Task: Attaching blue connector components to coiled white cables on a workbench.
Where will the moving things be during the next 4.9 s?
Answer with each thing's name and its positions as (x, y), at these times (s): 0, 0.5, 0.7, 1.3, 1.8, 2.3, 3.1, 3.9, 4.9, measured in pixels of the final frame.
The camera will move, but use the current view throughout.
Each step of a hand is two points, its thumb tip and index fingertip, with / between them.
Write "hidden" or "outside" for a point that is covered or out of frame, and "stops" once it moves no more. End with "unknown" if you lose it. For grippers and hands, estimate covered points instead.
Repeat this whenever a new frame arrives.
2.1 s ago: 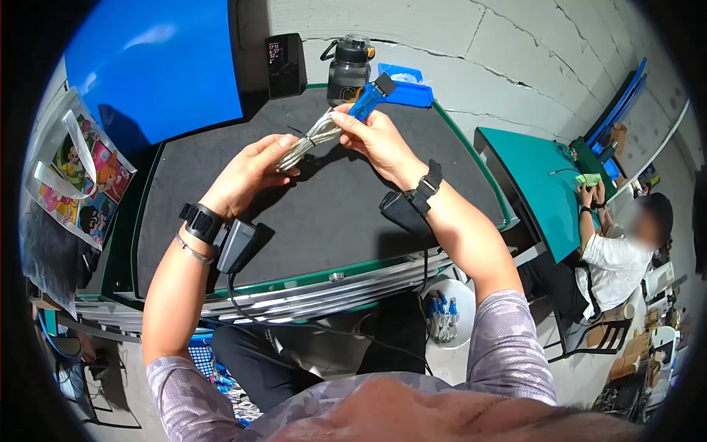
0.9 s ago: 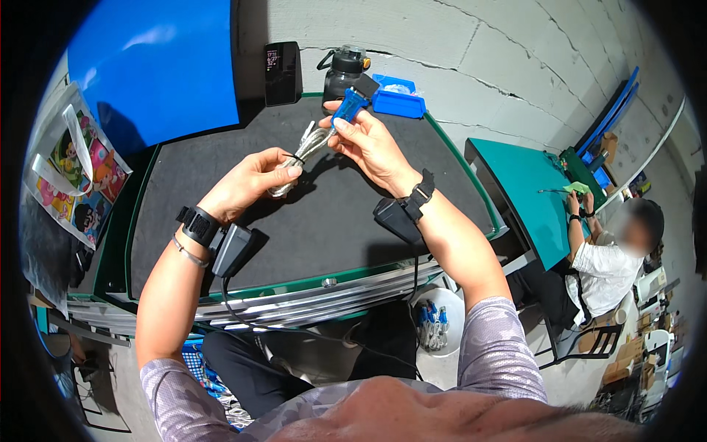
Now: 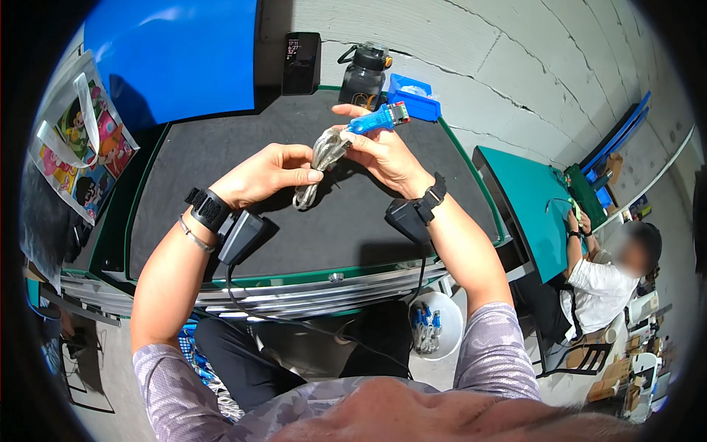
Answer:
coiled white cable with blue connector and black tie: (328, 149) (323, 148) (323, 147) (307, 120) (118, 359) (217, 423) hidden hidden hidden
left hand: (322, 178)/(323, 176) (319, 172)/(316, 167) (320, 169)/(317, 167) (308, 148)/(306, 131) (134, 377)/(127, 367) (222, 425)/(225, 430) (180, 361)/(180, 354) (234, 216)/(226, 196) (272, 208)/(248, 203)
right hand: (347, 134)/(338, 111) (345, 133)/(325, 131) (344, 137)/(326, 129) (368, 111)/(356, 102) (372, 108)/(361, 100) (380, 107)/(373, 98) (454, 108)/(446, 92) (421, 345)/(422, 345) (416, 334)/(421, 333)

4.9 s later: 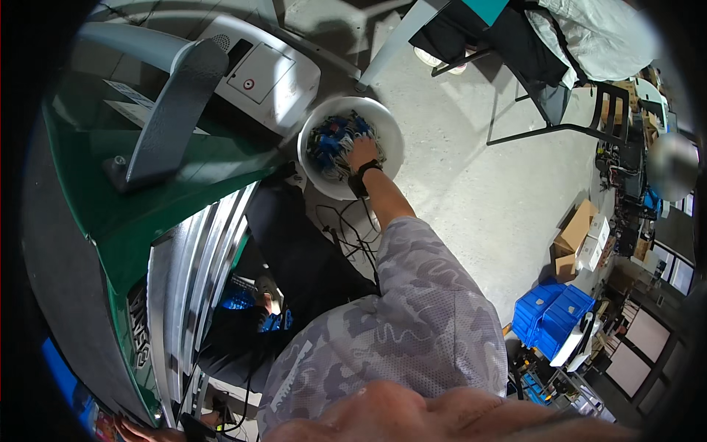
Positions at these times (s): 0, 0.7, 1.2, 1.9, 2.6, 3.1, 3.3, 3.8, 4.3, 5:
coiled white cable with blue connector: hidden (350, 141) (494, 81) hidden hidden hidden hidden hidden hidden hidden
coiled white cable with blue connector: hidden (348, 143) (484, 81) hidden (85, 397) stops
left hand: (119, 421)/(117, 417) (124, 409)/(114, 401) unknown
right hand: (351, 153)/(358, 145) (341, 157)/(346, 146) (476, 138)/(465, 119) unknown

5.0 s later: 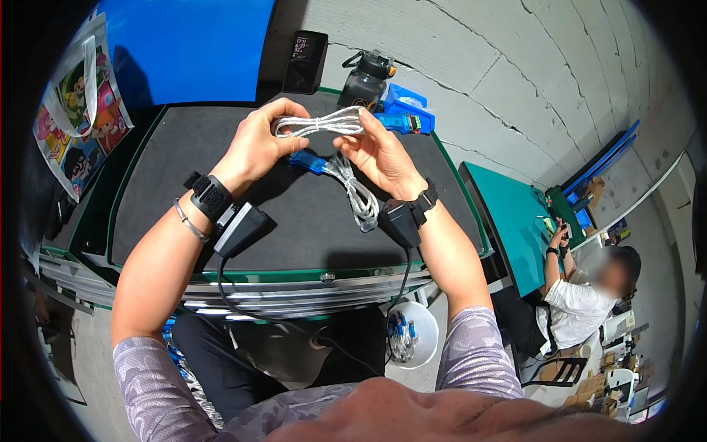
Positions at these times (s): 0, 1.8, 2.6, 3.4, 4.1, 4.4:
coiled white cable with blue connector: (329, 123) (331, 126) (327, 129) (314, 127) stops
left hand: (306, 145)/(306, 124) (319, 150)/(314, 153) (312, 161)/(309, 145) (312, 161)/(300, 158) (308, 147)/(300, 152) (306, 149)/(300, 151)
right hand: (367, 110)/(341, 115) (359, 116)/(336, 110) (353, 123)/(340, 110) (353, 117)/(343, 126) (340, 131)/(333, 123) (338, 132)/(333, 120)

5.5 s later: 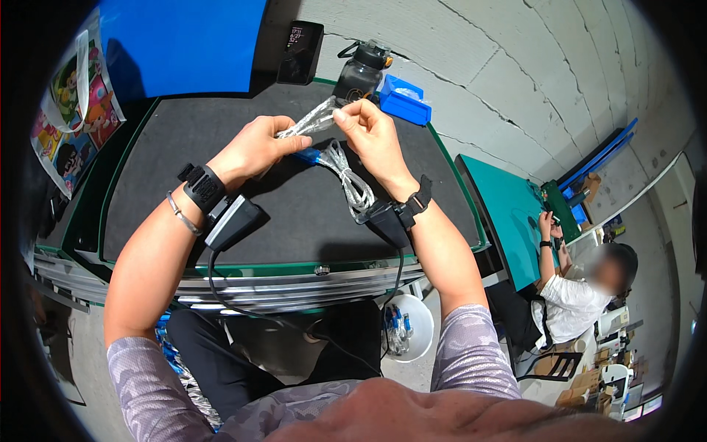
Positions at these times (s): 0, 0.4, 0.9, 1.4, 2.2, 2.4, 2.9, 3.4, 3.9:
coiled white cable with blue connector: (309, 122) (307, 104) (312, 126) (309, 121) (317, 132) (319, 132) (310, 126) stops
left hand: (308, 141)/(297, 149) (306, 118)/(296, 140) (314, 138)/(304, 155) (307, 129)/(300, 147) (317, 143)/(300, 158) (318, 145)/(300, 160) (309, 138)/(293, 154) stops
right hand: (340, 111)/(343, 128) (342, 112)/(330, 122) (354, 101)/(349, 103) (350, 102)/(350, 103) (383, 91)/(367, 100) (390, 91)/(375, 100) (402, 90)/(380, 94) (392, 90)/(372, 95) (386, 91)/(367, 95)

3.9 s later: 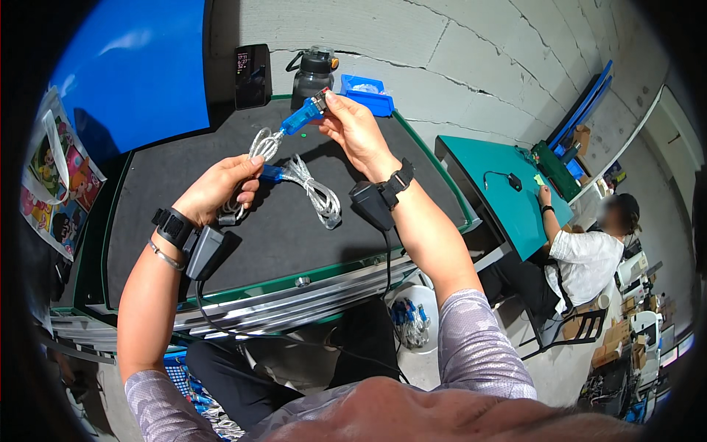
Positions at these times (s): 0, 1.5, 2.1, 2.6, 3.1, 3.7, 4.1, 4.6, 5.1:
left hand: (263, 155)/(256, 174) (267, 165)/(255, 183) (268, 166)/(256, 185) (268, 167)/(255, 186) (269, 162)/(259, 183) (264, 162)/(261, 160) (266, 165)/(261, 158) (265, 170)/(257, 160) (261, 152)/(263, 166)
right hand: (330, 94)/(315, 102) (324, 98)/(310, 115) (320, 101)/(308, 117) (312, 108)/(305, 123) (320, 103)/(302, 116) (334, 96)/(308, 102) (333, 96)/(307, 95) (322, 102)/(306, 97) (326, 99)/(312, 104)

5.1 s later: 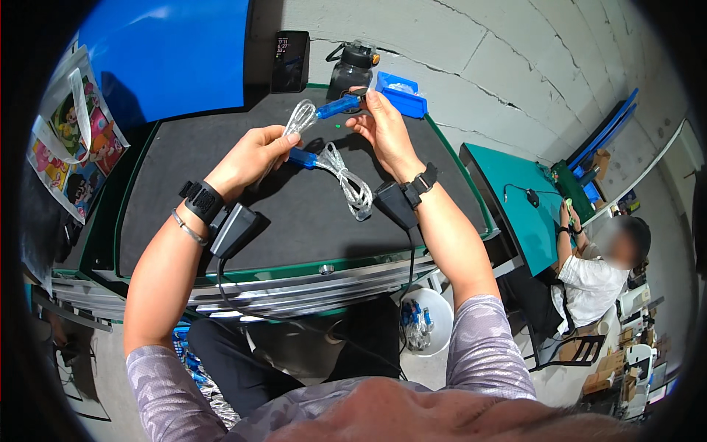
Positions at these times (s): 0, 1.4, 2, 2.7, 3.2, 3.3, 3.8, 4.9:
coiled white cable with blue connector: (297, 122) (268, 98) (150, 394) (214, 426) hidden hidden hidden hidden
coiled white cable with blue connector: (340, 171) (340, 152) (342, 149) (343, 148) (336, 144) (337, 139) (339, 113) (310, 116)
left hand: (298, 136)/(297, 150) (278, 112)/(276, 131) (155, 393)/(167, 399) (212, 426)/(221, 430) (144, 298)/(153, 288) (194, 243)/(204, 237) (317, 120)/(335, 143) (316, 133)/(310, 139)
right hand: (369, 93)/(352, 96) (334, 141)/(332, 144) (344, 135)/(342, 138) (347, 134)/(345, 135) (335, 129)/(331, 132) (336, 123)/(332, 126) (347, 109)/(341, 102) (358, 105)/(345, 90)

